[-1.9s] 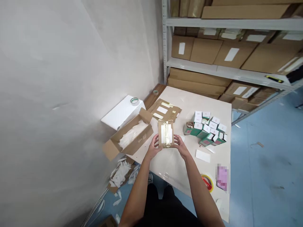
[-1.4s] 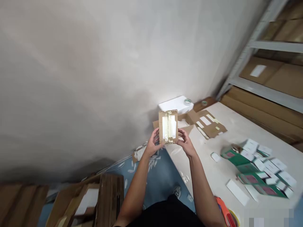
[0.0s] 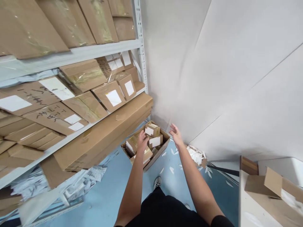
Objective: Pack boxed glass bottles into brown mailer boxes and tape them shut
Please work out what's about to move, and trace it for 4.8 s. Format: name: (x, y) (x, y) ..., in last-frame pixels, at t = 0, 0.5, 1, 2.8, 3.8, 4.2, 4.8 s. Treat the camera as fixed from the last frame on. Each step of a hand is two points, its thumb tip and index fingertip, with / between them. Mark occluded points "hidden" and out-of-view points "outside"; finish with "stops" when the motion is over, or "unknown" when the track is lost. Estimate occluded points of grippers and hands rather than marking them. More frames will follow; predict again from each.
left hand: (149, 137)/(144, 130) (190, 142)/(187, 134) (291, 197)/(284, 181) unknown
right hand: (169, 131)/(171, 123) (207, 149)/(207, 141) outside unknown

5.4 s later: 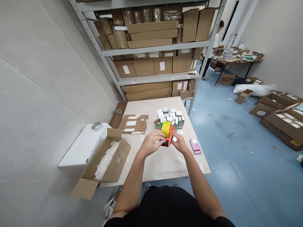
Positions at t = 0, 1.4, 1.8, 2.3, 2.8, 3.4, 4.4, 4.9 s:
orange and blue tape dispenser with yellow tape: (168, 134) (139, 137) (124, 138) (107, 136) (105, 138) (101, 142) (97, 145) (89, 147)
left hand: (166, 140)/(168, 142) (137, 145)/(138, 146) (120, 145)/(121, 146) (103, 144)/(105, 140) (98, 147)/(101, 145) (94, 150)/(97, 150) (83, 144)/(89, 145) (68, 147)/(74, 146)
right hand: (169, 139)/(169, 137) (147, 142)/(147, 139) (135, 143)/(136, 140) (120, 142)/(121, 139) (116, 143)/(118, 142) (114, 146)/(115, 143) (108, 151)/(111, 146) (103, 152)/(105, 147)

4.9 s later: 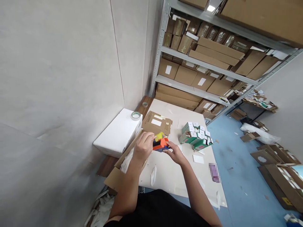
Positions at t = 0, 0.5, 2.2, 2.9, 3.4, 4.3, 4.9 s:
orange and blue tape dispenser with yellow tape: (161, 142) (162, 141) (118, 132) stops
long open cardboard box with white padding: (126, 161) (126, 161) (139, 157) (137, 151) stops
left hand: (152, 137)/(155, 138) (151, 136)/(152, 129) (126, 162)/(126, 161) (144, 146)/(145, 139) (184, 147)/(185, 141) (205, 146)/(206, 139) (198, 149)/(198, 141)

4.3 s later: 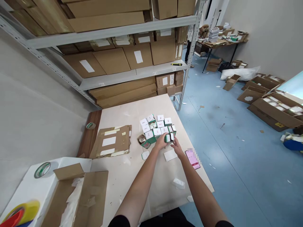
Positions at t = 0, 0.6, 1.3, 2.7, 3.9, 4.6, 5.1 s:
green and white bottle carton: (169, 138) (159, 148) (126, 178) (123, 183) (121, 183) (117, 188) (117, 184)
cream glass bottle with silver lid: hidden hidden hidden (122, 184) (125, 179) (117, 180) (101, 187)
left hand: (168, 144)/(169, 134) (159, 154)/(158, 144) (127, 187)/(123, 170) (122, 193)/(122, 174) (123, 191)/(122, 174) (122, 187)/(121, 172) (123, 188)/(122, 172)
right hand: (170, 145)/(173, 135) (159, 153)/(159, 144) (125, 177)/(130, 170) (128, 179)/(132, 168) (127, 183)/(127, 173) (119, 184)/(120, 176) (103, 189)/(108, 176)

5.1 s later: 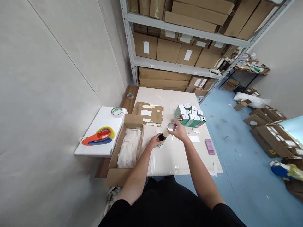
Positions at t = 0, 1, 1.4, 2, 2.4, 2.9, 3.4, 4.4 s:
green and white bottle carton: (161, 139) (155, 132) (158, 134) stops
cream glass bottle with silver lid: (168, 130) (177, 133) (179, 134) (188, 124) (192, 122) (191, 121) (188, 122) (201, 127)
left hand: (163, 144)/(161, 134) (172, 135)/(172, 124) (183, 134)/(178, 121) (194, 119)/(179, 102) (196, 116)/(178, 101) (194, 117)/(173, 102) (193, 120)/(175, 104) (207, 122)/(190, 107)
right hand: (170, 131)/(172, 125) (177, 133)/(176, 125) (181, 135)/(180, 121) (188, 135)/(190, 117) (193, 138)/(196, 116) (189, 137)/(196, 116) (188, 138)/(196, 117) (201, 139)/(204, 120)

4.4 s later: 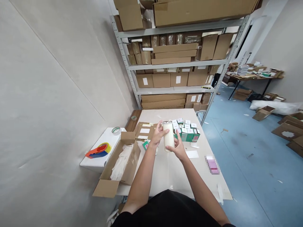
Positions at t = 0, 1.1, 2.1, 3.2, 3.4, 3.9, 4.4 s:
green and white bottle carton: (147, 146) (147, 146) (147, 146) (153, 152) (154, 153) (158, 151) (157, 150)
cream glass bottle with silver lid: (169, 136) (166, 137) (152, 138) (163, 148) (165, 146) (164, 138) (162, 142)
left hand: (169, 130)/(161, 120) (167, 132)/(156, 124) (153, 135)/(151, 128) unknown
right hand: (166, 146)/(177, 130) (165, 149)/(175, 132) (154, 134)/(156, 126) (164, 144)/(169, 142) (166, 142)/(172, 141) (167, 135)/(175, 133) (164, 138)/(171, 136)

